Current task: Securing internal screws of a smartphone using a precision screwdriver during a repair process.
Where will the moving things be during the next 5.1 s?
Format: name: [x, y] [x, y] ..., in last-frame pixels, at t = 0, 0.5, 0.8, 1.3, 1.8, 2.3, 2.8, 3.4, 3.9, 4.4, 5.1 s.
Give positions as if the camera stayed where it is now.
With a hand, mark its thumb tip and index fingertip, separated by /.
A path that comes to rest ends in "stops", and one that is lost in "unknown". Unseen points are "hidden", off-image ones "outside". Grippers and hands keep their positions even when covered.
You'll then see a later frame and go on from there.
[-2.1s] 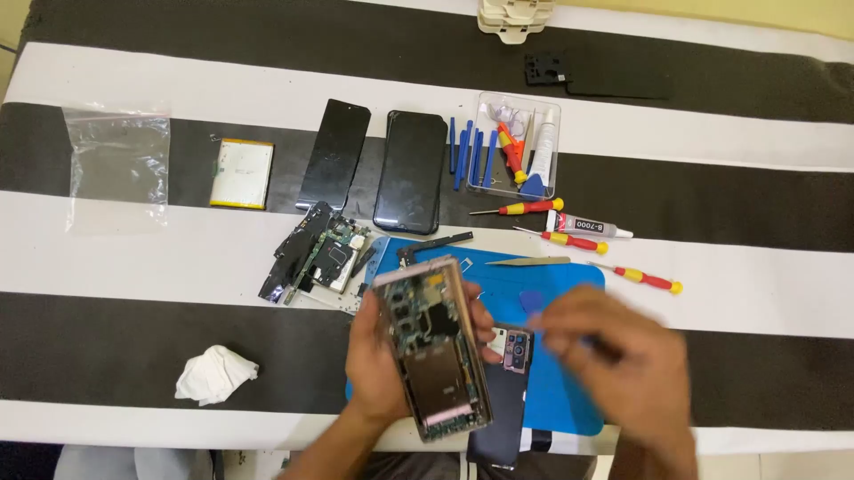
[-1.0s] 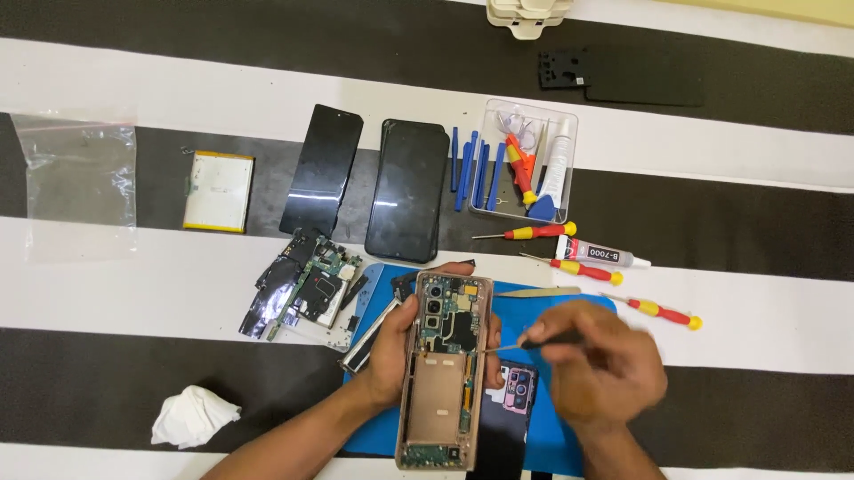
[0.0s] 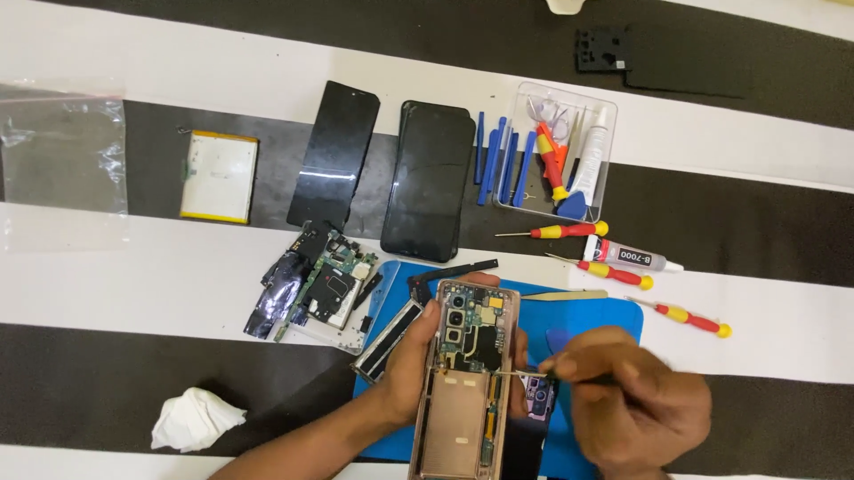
opened bronze smartphone body: [466, 381] [466, 382] [461, 383] [462, 385] [459, 394] [459, 400] [458, 394] [459, 405] [471, 400] stops
small black screwdriver: [544, 375] [526, 395] [541, 384] [548, 385] [548, 397] [546, 394] [527, 413] [542, 366] [543, 389] [537, 401] [552, 384]
left hand: [439, 301]/[500, 288] [437, 296]/[492, 280] [426, 298]/[483, 277] [416, 312]/[469, 279] [402, 354]/[463, 297] [404, 391]/[448, 322] [404, 429]/[432, 353] [400, 409]/[435, 343] [411, 392]/[447, 321] [415, 411]/[452, 336] [430, 422]/[463, 344]
right hand: [584, 368]/[608, 358] [534, 425]/[563, 412] [569, 417]/[587, 389] [567, 395]/[596, 378] [562, 408]/[608, 405] [567, 413]/[621, 399] [529, 436]/[536, 402] [573, 366]/[602, 340] [555, 407]/[582, 400] [542, 437]/[570, 417] [563, 396]/[616, 380]

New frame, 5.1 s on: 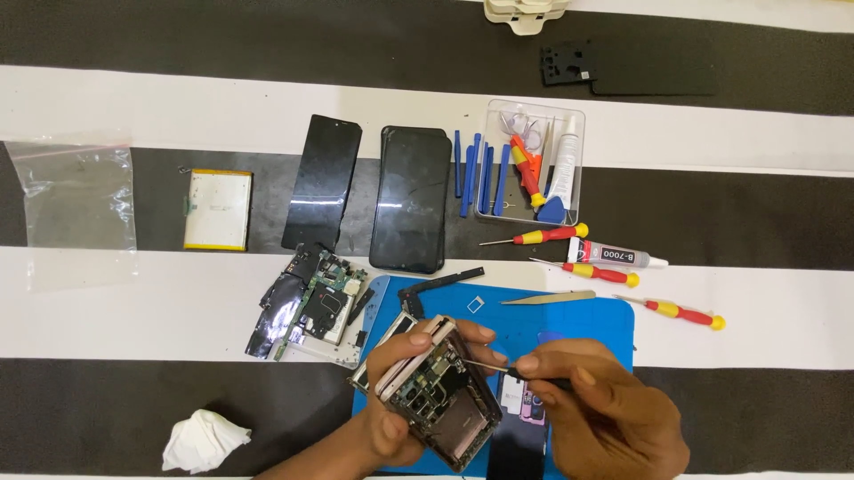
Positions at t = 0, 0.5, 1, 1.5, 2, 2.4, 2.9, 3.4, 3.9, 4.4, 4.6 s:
opened bronze smartphone body: [439, 393] [442, 394] [454, 406] [458, 402] [457, 406] [460, 409] [459, 415] [461, 417] [459, 411] stops
small black screwdriver: [520, 375] [517, 377] [537, 364] [518, 379] [506, 379] [505, 368] [508, 352] [512, 354] [505, 350] [486, 355] [485, 352]
left hand: [396, 413]/[427, 340] [398, 410]/[432, 335] [405, 375]/[469, 325] [410, 352]/[474, 318] [415, 338]/[483, 325] [422, 344]/[494, 330] [424, 351]/[497, 338] [425, 356]/[501, 343] [426, 349]/[495, 335] stops
right hand: [536, 387]/[574, 364] [534, 397]/[573, 385] [557, 364]/[588, 347] [544, 407]/[583, 389] [523, 400]/[528, 388] [524, 388]/[537, 382] [532, 360]/[560, 350] [542, 360]/[566, 351] [523, 360]/[522, 351] [488, 360]/[489, 350] [491, 359]/[492, 352]

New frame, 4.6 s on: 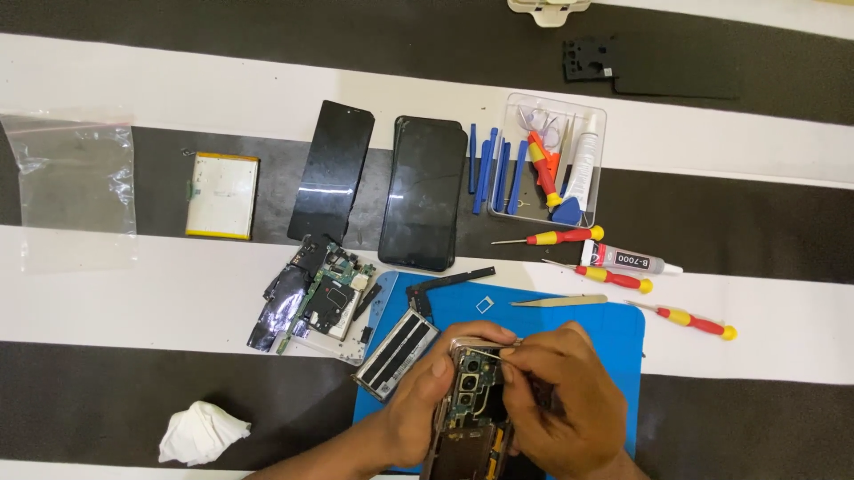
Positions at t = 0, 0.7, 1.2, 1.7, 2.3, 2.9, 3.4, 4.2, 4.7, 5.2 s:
opened bronze smartphone body: [470, 416] [468, 421] [470, 424] [478, 421] [473, 411] [447, 385] [458, 406] [446, 413] stops
small black screwdriver: [502, 357] [501, 376] [510, 377] [639, 302] [590, 338] [494, 410] [504, 398] [516, 362] [523, 341] [523, 341]
left hand: [447, 356]/[507, 341] [443, 360]/[508, 345] [450, 358]/[512, 348] [433, 376]/[510, 377] [424, 360]/[503, 352] [394, 329]/[463, 300] [408, 345]/[483, 318] [406, 325]/[487, 312] [417, 328]/[494, 316] [412, 323]/[489, 312]
right hand: [508, 365]/[509, 357] [513, 383]/[507, 375] [519, 380]/[516, 369] [639, 318]/[625, 299] [589, 338]/[583, 330] [517, 443]/[496, 404] [499, 399]/[499, 386] [495, 325]/[487, 299] unknown

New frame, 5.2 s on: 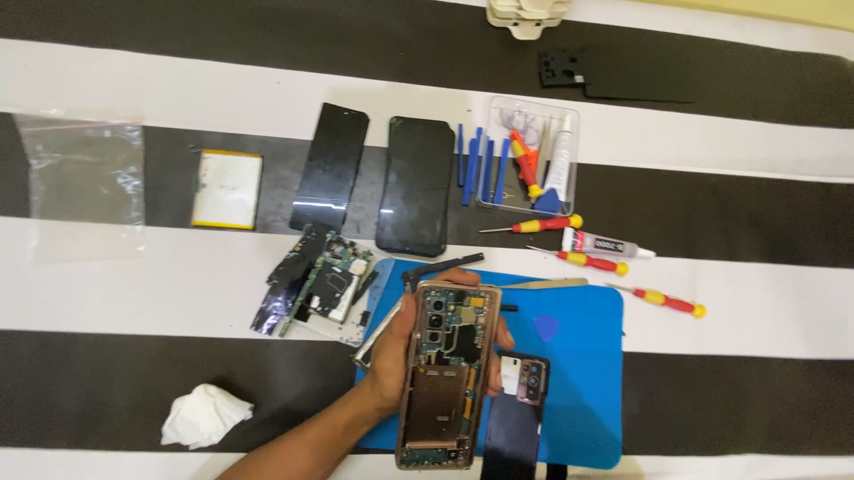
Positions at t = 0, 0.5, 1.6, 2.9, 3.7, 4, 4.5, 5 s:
opened bronze smartphone body: [447, 375] [444, 370] [423, 347] [408, 337] [416, 346] [417, 347] [416, 344] [395, 329]
small black screwdriver: [508, 308] [509, 304] [489, 314] stops
metal tweezers: [546, 283] [546, 283] [546, 283] [546, 283] [525, 305] [526, 307] [522, 298] [542, 289]
left hand: [410, 294]/[480, 284] [410, 291]/[476, 281] [377, 271]/[443, 252] [358, 258]/[422, 238] [370, 271]/[438, 249] [372, 272]/[439, 251] [369, 267]/[436, 246] [340, 254]/[403, 225]

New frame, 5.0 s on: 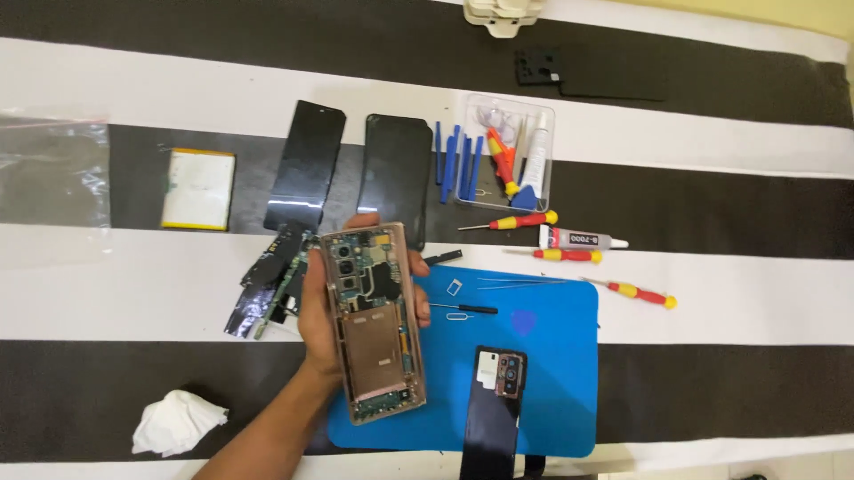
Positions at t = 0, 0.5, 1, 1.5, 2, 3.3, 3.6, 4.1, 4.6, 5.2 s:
opened bronze smartphone body: [372, 323] [374, 320] [375, 317] [373, 321] [386, 325] [436, 371] [436, 372] [437, 364] [432, 355] [430, 340]
red and yellow precision screwdriver: [559, 255] [559, 255] [559, 255] [559, 255] [578, 263] [403, 341] [404, 346] [367, 415] hidden hidden
left hand: [315, 249]/[380, 218] [318, 250]/[383, 217] [314, 249]/[379, 216] [311, 250]/[377, 215] [331, 252]/[394, 224] [403, 294]/[468, 285] [402, 295]/[466, 284] [403, 291]/[455, 269] [392, 281]/[443, 258] [387, 267]/[437, 243]
right hand: [570, 372]/[546, 374] [572, 344]/[566, 338] [527, 230]/[524, 210] [603, 258]/[599, 247] [573, 264]/[570, 246] [519, 381]/[503, 351] [507, 377]/[507, 348] [467, 376]/[487, 361] [462, 374]/[506, 331] [465, 357]/[501, 318]

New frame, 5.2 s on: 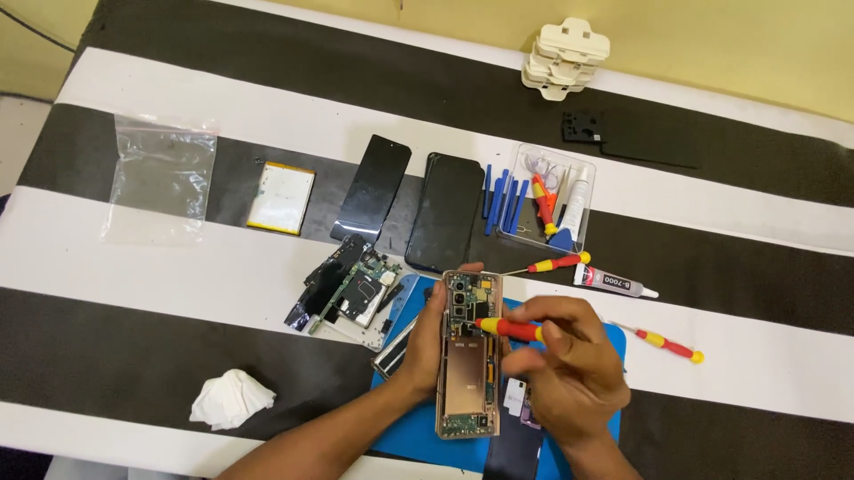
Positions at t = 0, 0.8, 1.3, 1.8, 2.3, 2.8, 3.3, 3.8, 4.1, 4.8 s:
opened bronze smartphone body: [468, 355] [472, 370] [471, 373] [458, 374] [457, 371] [459, 379] [464, 381] stops
red and yellow precision screwdriver: [512, 329] [517, 332] [519, 325] [529, 374] [526, 370] [501, 369] [508, 376] [495, 370] [507, 379] [496, 369]
left hand: [438, 284]/[481, 269] [443, 301]/[487, 295] [445, 301]/[485, 284] [444, 307]/[481, 285] [444, 307]/[480, 288] [450, 316]/[484, 299] [456, 327]/[490, 306] [458, 325]/[486, 305] [454, 320]/[485, 304] [453, 320]/[488, 305]
right hand: [508, 363]/[548, 326] [533, 340]/[544, 321] [554, 346]/[565, 316] [509, 371]/[493, 364] [501, 376]/[481, 363] [505, 390]/[479, 360] [502, 372]/[485, 394] [516, 404]/[495, 369] [497, 388]/[491, 374] [518, 392]/[497, 362]

